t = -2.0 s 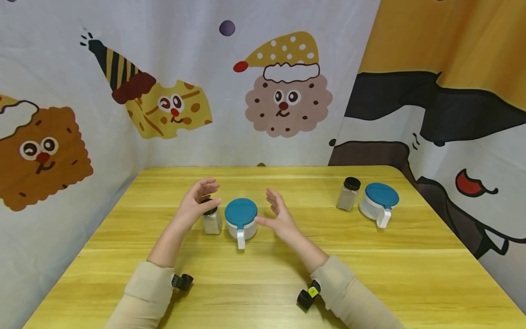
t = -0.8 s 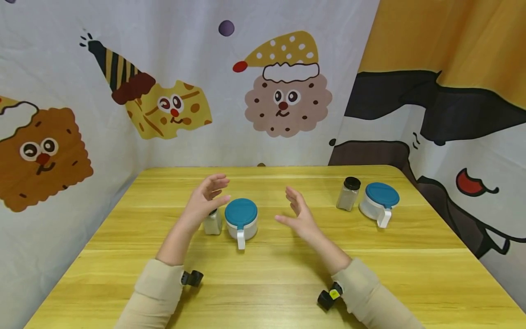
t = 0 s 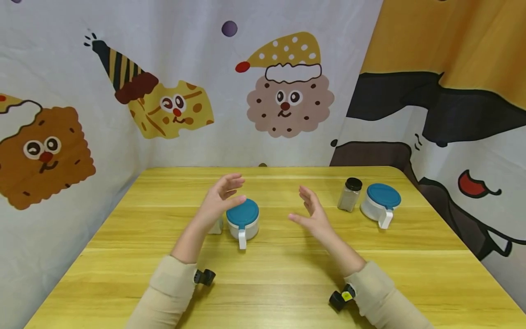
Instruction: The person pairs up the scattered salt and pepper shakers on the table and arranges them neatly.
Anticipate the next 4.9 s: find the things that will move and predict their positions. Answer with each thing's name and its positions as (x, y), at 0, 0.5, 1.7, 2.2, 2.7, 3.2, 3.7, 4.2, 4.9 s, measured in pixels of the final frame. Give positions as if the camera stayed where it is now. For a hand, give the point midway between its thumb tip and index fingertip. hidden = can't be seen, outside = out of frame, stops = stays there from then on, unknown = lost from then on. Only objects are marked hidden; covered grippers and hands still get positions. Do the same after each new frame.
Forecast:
left hand: (244, 185) (253, 185) (271, 185) (277, 183) (283, 181) (289, 180) (297, 179) (304, 179) (312, 180)
right hand: (297, 200) (306, 199) (326, 193) (332, 190) (340, 185) (346, 181) (354, 177) (368, 173) (384, 169)

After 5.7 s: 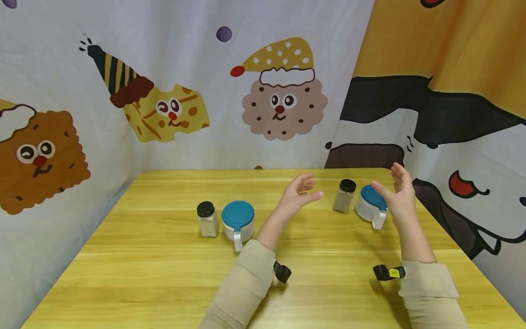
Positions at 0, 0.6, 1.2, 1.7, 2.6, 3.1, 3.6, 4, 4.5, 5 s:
left hand: (321, 184) (332, 181) (337, 181) (341, 181) (346, 183) (351, 184) stops
right hand: (388, 171) (389, 175) (390, 180) (391, 184) (388, 189) (387, 191) (387, 194) stops

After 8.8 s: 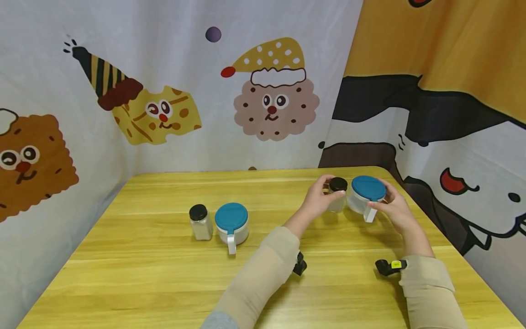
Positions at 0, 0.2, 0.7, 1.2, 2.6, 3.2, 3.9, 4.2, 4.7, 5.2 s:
glass shaker with black cap: (336, 195) (335, 194) (334, 193) (332, 195) (318, 200) (316, 202) (313, 206) (309, 206) (304, 208) (301, 211)
white seasoning pot with blue lid: (367, 196) (366, 195) (365, 194) (363, 193) (353, 193) (348, 195) (343, 196) (340, 197) (335, 201) (333, 205)
left hand: (343, 185) (342, 185) (341, 184) (339, 185) (324, 191) (322, 194) (318, 198) (314, 197) (310, 200) (307, 203)
right hand: (376, 188) (376, 188) (375, 187) (372, 187) (361, 188) (356, 189) (351, 191) (348, 192) (341, 195) (340, 200)

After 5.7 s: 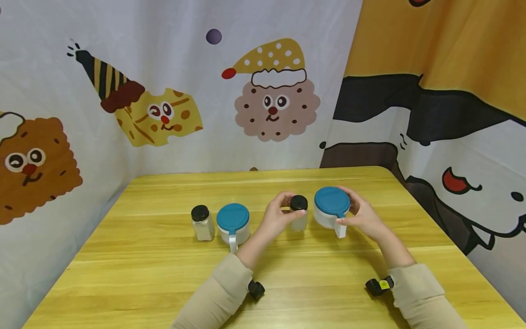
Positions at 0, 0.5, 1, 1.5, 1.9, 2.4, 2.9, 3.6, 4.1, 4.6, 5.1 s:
white seasoning pot with blue lid: (331, 208) (327, 212) (326, 214) (324, 216) (323, 218) stops
right hand: (338, 203) (334, 207) (333, 209) (331, 211) (331, 212) stops

